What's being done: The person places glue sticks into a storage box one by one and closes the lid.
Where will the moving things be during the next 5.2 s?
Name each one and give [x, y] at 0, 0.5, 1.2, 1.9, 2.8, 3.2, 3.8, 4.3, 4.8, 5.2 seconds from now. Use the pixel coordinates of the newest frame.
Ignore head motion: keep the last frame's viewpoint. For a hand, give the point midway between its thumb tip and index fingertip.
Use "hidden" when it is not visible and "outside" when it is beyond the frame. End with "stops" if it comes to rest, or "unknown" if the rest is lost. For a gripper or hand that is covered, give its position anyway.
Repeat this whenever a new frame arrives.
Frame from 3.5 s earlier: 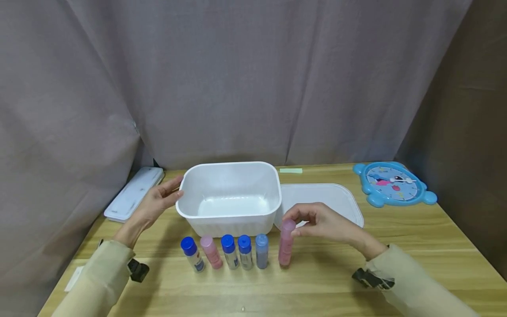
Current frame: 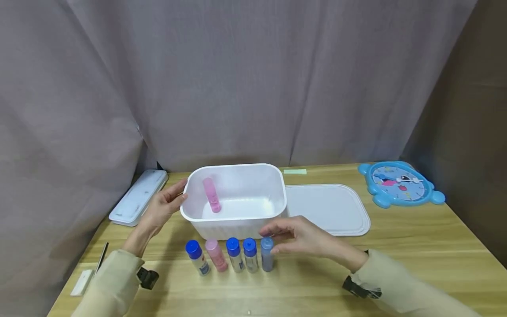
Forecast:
light blue glue stick: [267, 254] [269, 253] [244, 185] [210, 207] [205, 209] stops
clear glue stick with blue cap: [250, 254] [250, 254] [250, 254] [250, 254] [250, 254] [250, 254] [250, 256] [258, 255] [252, 195] [238, 183]
right hand: [274, 243] [275, 242] [256, 166] [213, 197] [221, 189] [256, 227] [256, 245] [263, 233] [264, 170] [248, 164]

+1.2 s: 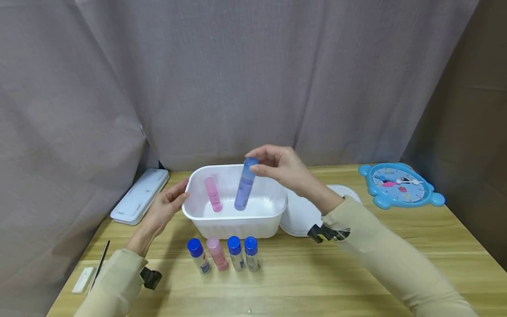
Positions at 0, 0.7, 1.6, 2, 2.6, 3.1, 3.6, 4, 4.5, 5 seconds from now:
light blue glue stick: [246, 184] [211, 206] [206, 207] stops
clear glue stick with blue cap: [252, 254] [252, 254] [252, 254] [252, 254] [251, 254] [259, 253] [253, 192] [239, 181] [233, 193] [230, 193]
right hand: [257, 165] [214, 196] [222, 188] [257, 225] [257, 244] [264, 232] [266, 169] [250, 163] [237, 179] [236, 181]

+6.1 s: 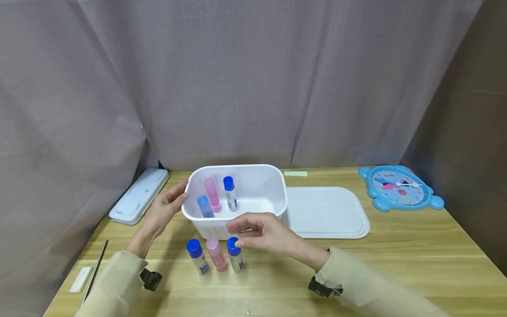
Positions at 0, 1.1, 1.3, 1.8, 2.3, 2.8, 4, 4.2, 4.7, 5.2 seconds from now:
clear glue stick with blue cap: [235, 254] [241, 256] [242, 238] [239, 187] [230, 204] [227, 206] stops
pink glue stick: [216, 255] [216, 255] [216, 255] [216, 255] [216, 255] [216, 255] [216, 255] [217, 255] [223, 259] [240, 206]
right hand: [241, 234] [244, 240] [247, 217] [249, 170] [233, 194] [231, 199] [219, 240] [219, 243] [224, 245] [250, 183]

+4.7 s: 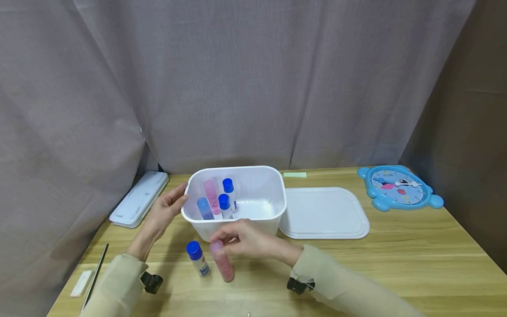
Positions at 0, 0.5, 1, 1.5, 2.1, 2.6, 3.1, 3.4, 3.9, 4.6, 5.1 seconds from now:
pink glue stick: [223, 261] [239, 207] [255, 183] [249, 194] [248, 194] [251, 190] stops
clear glue stick with blue cap: [198, 258] [198, 258] [198, 258] [198, 258] [198, 258] [198, 258] [198, 258] [199, 259] [212, 262] [246, 189] [249, 203]
right hand: [223, 246] [248, 184] [264, 165] [254, 181] [255, 179] [224, 206] [197, 248] [199, 250] [210, 240] [257, 169] [254, 193]

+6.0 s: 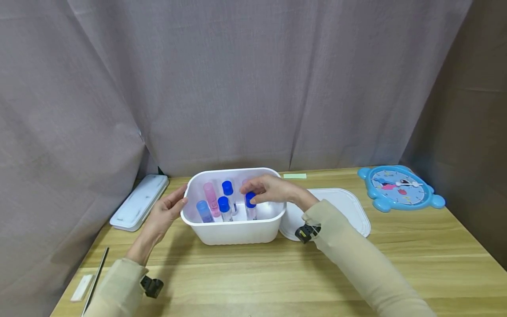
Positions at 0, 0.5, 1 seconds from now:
right hand: [255, 196] [319, 181] [376, 209]

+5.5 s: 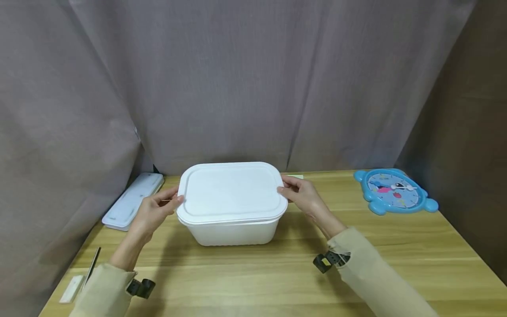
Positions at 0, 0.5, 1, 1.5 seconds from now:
left hand: [192, 190] [192, 195] [193, 195] [202, 196]

